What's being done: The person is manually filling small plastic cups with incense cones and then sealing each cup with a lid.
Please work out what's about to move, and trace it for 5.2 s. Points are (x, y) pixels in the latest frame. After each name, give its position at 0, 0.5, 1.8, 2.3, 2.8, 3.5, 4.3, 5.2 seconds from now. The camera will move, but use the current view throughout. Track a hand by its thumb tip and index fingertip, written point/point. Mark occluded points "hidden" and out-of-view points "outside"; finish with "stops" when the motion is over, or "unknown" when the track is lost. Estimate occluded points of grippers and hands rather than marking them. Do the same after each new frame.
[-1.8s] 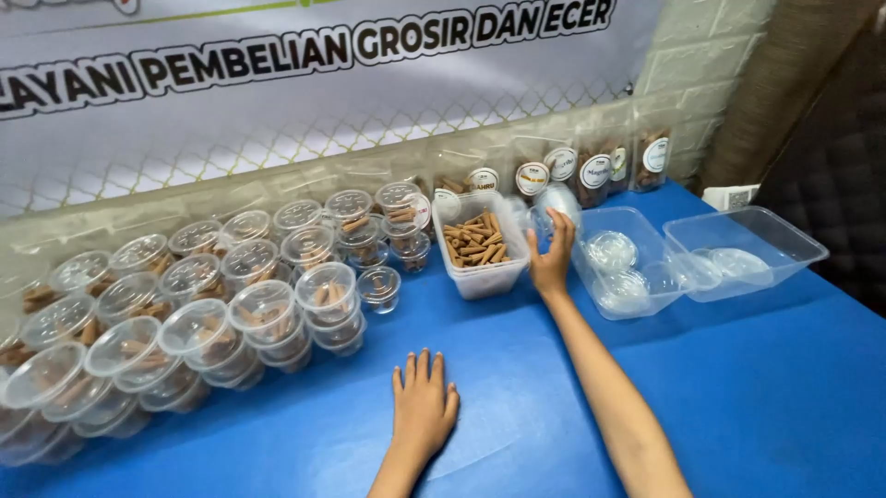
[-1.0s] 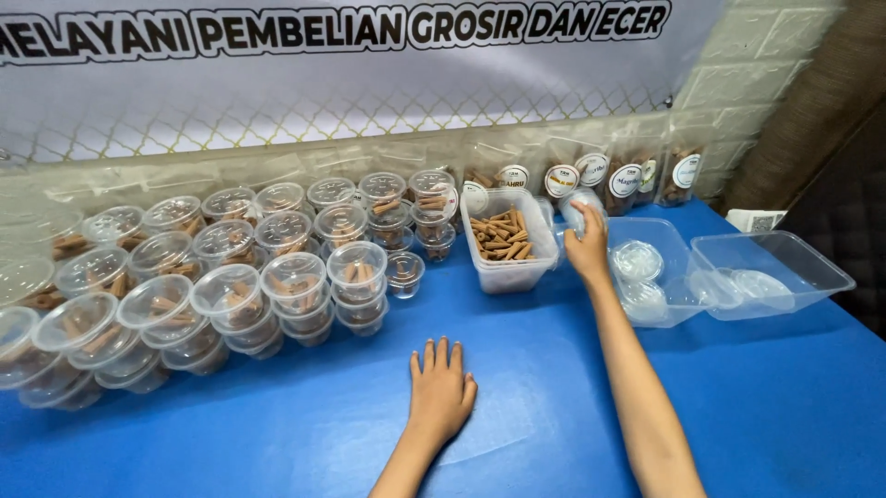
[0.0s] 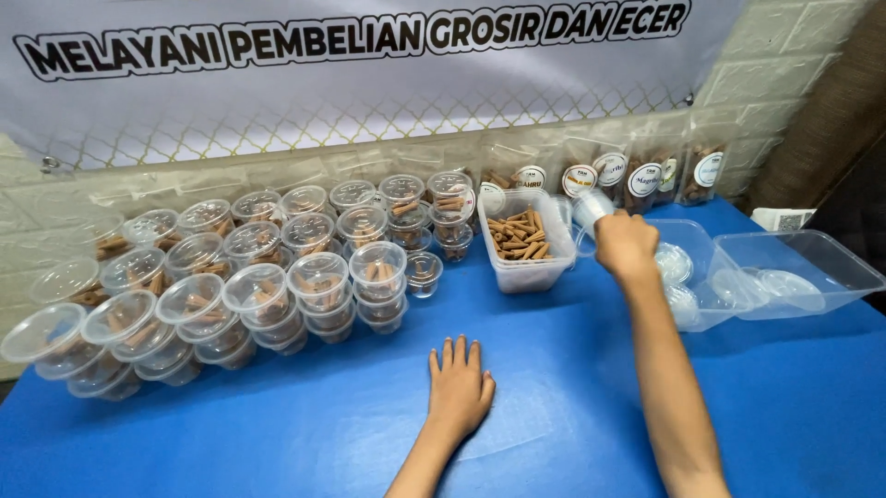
small clear plastic cup: (590, 243) (533, 316) (521, 331) (515, 322) (508, 317) (520, 321) (521, 321) (508, 320)
brown incense cone: hidden hidden hidden (506, 251) (506, 324) (518, 332) (520, 334) hidden
brown incense cone: hidden hidden hidden hidden hidden hidden (511, 247) (510, 323)
left hand: (488, 373)/(475, 342) (489, 370)/(475, 343) (539, 352)/(502, 305) (530, 345)/(489, 295) (521, 334)/(495, 296) (532, 340)/(504, 302) (533, 341)/(504, 302) (527, 339)/(494, 309)
right hand: (608, 243)/(604, 232) (540, 330)/(546, 329) (493, 238)/(490, 237) (510, 256)/(505, 250) (515, 327)/(511, 321) (513, 233)/(510, 230) (512, 253)/(520, 252) (507, 335)/(510, 330)

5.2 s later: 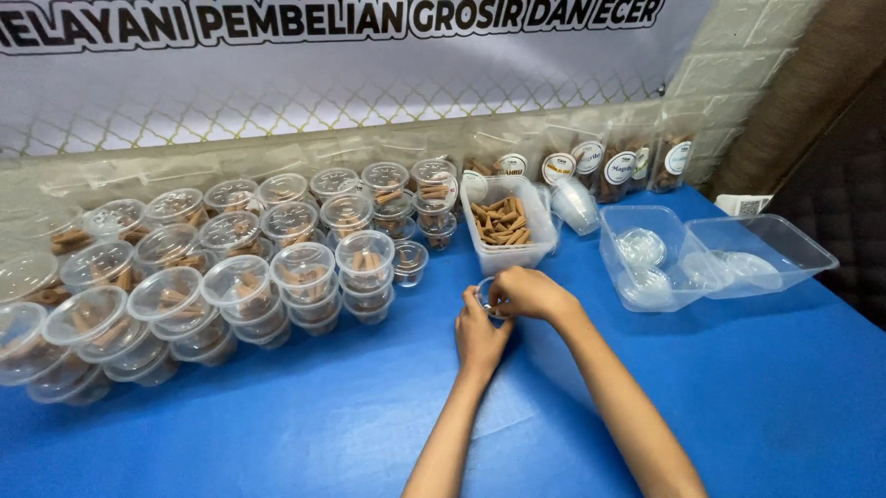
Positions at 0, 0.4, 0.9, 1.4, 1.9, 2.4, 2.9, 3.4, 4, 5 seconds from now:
pinch of brown incense cones: hidden hidden hidden hidden (504, 241) (519, 240) (517, 301) (499, 301) stops
right hand: (493, 314)/(495, 309) (496, 290)/(483, 290) (477, 230)/(507, 255) (463, 234)/(504, 253) (499, 254)/(502, 241) (525, 239)/(527, 216) (513, 300)/(504, 292) (495, 294)/(490, 299) (458, 225)/(476, 229) (466, 227)/(487, 241)

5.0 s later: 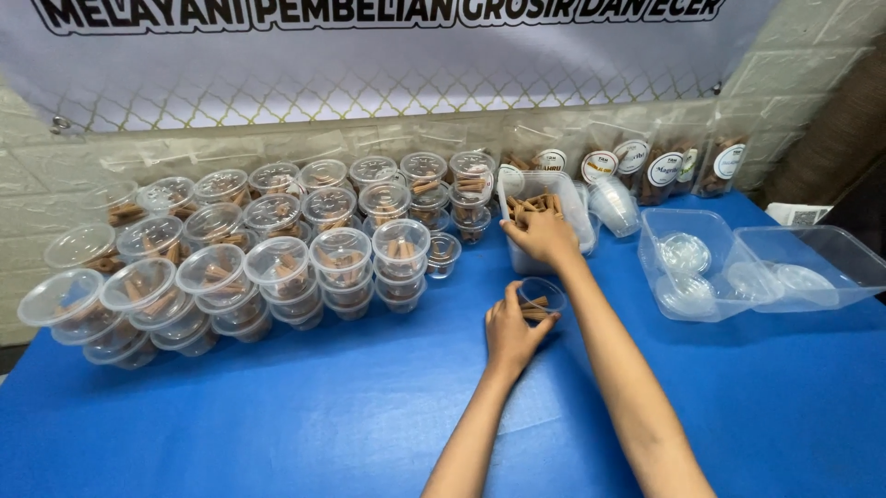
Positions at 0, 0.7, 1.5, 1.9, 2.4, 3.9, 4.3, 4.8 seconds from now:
small clear plastic cup: (539, 302) (539, 303) (537, 303) (538, 303) (557, 322) (647, 336) (648, 336) (640, 336)
round clear plastic lid: hidden hidden hidden hidden hidden (662, 250) (666, 252) (683, 235)
pinch of brown incense cones: hidden (528, 227) (537, 310) (533, 306) (565, 324) (645, 336) (647, 335) (639, 335)
left hand: (556, 317)/(522, 285) (556, 319)/(522, 285) (553, 324)/(527, 289) (553, 323)/(526, 292) (574, 344)/(542, 310) (654, 364)/(631, 320) (654, 363)/(632, 319) (649, 363)/(624, 319)
right hand: (500, 224)/(520, 239) (531, 236)/(527, 224) (538, 315)/(537, 313) (535, 302)/(538, 297) (573, 321)/(573, 311) (655, 265)/(664, 244) (665, 252)/(669, 236) (696, 238)/(687, 224)

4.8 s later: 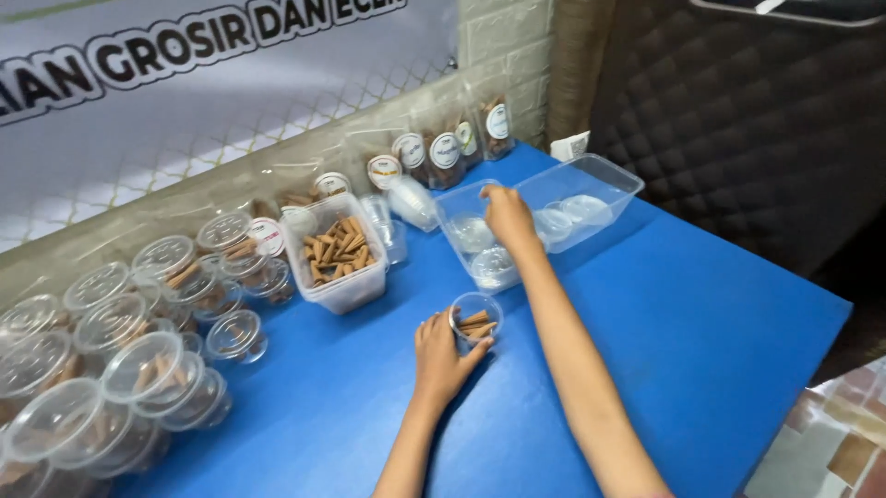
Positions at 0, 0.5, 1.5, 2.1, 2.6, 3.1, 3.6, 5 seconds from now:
small clear plastic cup: (475, 321) (432, 367) (308, 433) (318, 427) (301, 433) stops
round clear plastic lid: (483, 206) (412, 278) (321, 418) (316, 415) (298, 416) (293, 419) (301, 409) (300, 413)
pinch of brown incense cones: (475, 320) (432, 365) hidden hidden hidden hidden hidden hidden
left hand: (491, 343)/(459, 309) (449, 390)/(418, 358) (302, 410)/(307, 389) (293, 409)/(298, 394) (278, 414)/(276, 390) (269, 417)/(255, 386) (273, 414)/(260, 387) (268, 408)/(278, 400)
right hand: (494, 205)/(483, 195) (408, 245)/(398, 234) (302, 386)/(306, 386) (302, 391)/(303, 394) (287, 391)/(286, 385) (290, 388)/(288, 387) (306, 379)/(305, 382) (308, 378)/(294, 379)

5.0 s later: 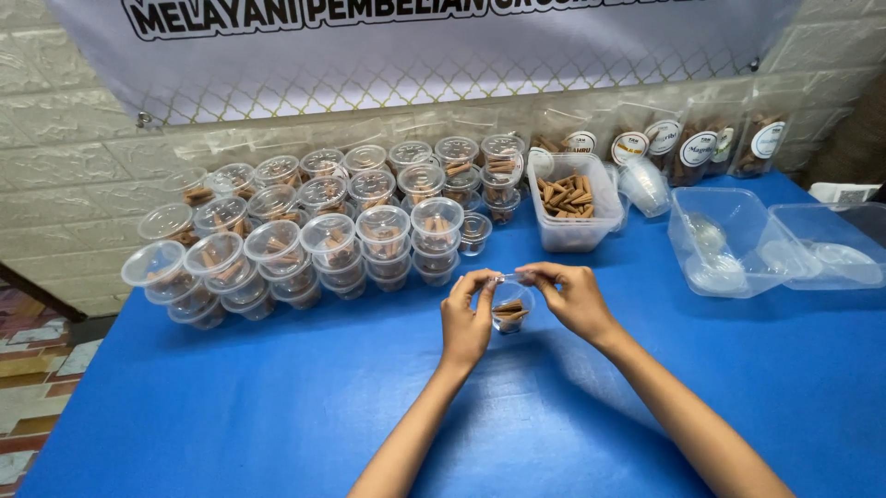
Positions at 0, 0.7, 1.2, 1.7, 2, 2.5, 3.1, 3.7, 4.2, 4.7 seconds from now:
small clear plastic cup: (509, 310) (508, 311) (515, 316) (512, 309) (510, 306) (507, 306) (510, 301) (494, 220) (473, 214) (470, 212)
round clear plastic lid: (511, 296) (505, 295) (515, 307) (512, 301) (510, 296) (507, 296) (509, 292) (494, 212) (473, 206) (470, 204)
left hand: (491, 281)/(500, 278) (480, 300)/(490, 293) (497, 311)/(501, 303) (504, 330)/(504, 306) (501, 330)/(504, 300) (496, 331)/(514, 297) (499, 330)/(510, 301) (490, 322)/(484, 279) (491, 322)/(487, 287) (495, 329)/(495, 299)
right hand: (526, 273)/(516, 269) (532, 286)/(515, 285) (538, 309)/(521, 295) (530, 317)/(518, 302) (521, 315)/(520, 297) (516, 310)/(512, 283) (505, 331)/(510, 296) (488, 235)/(495, 216) (464, 230)/(475, 204) (507, 278)/(515, 250)

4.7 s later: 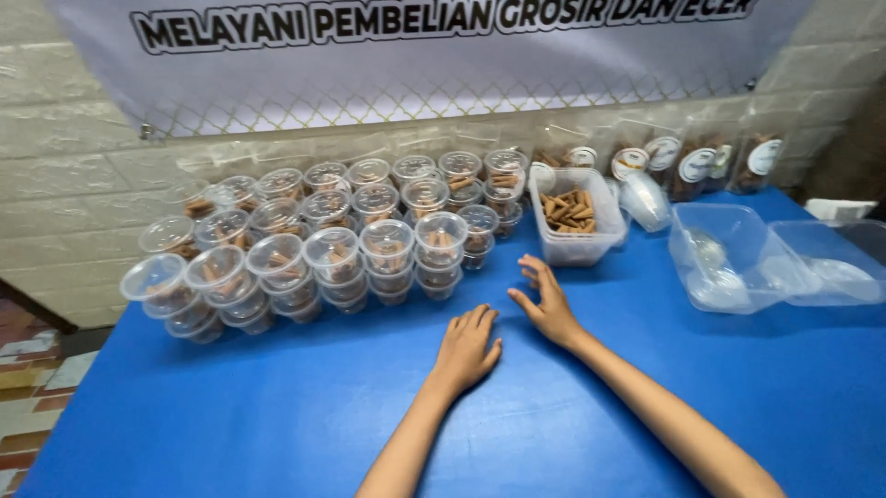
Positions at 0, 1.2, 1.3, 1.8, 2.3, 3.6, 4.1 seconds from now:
small clear plastic cup: hidden hidden hidden (632, 234) (573, 274) (552, 301) (552, 300)
left hand: (499, 342)/(498, 312) (500, 352)/(497, 328) (501, 352)/(499, 328) (501, 347)/(498, 325) (506, 349)/(503, 329) (569, 324)/(529, 278) (566, 320)/(531, 275)
right hand: (510, 291)/(519, 263) (603, 252)/(631, 214) (599, 249)/(628, 204) (611, 236)/(645, 242) (585, 288)/(586, 291) (583, 242)/(582, 235) (563, 211)/(562, 205)

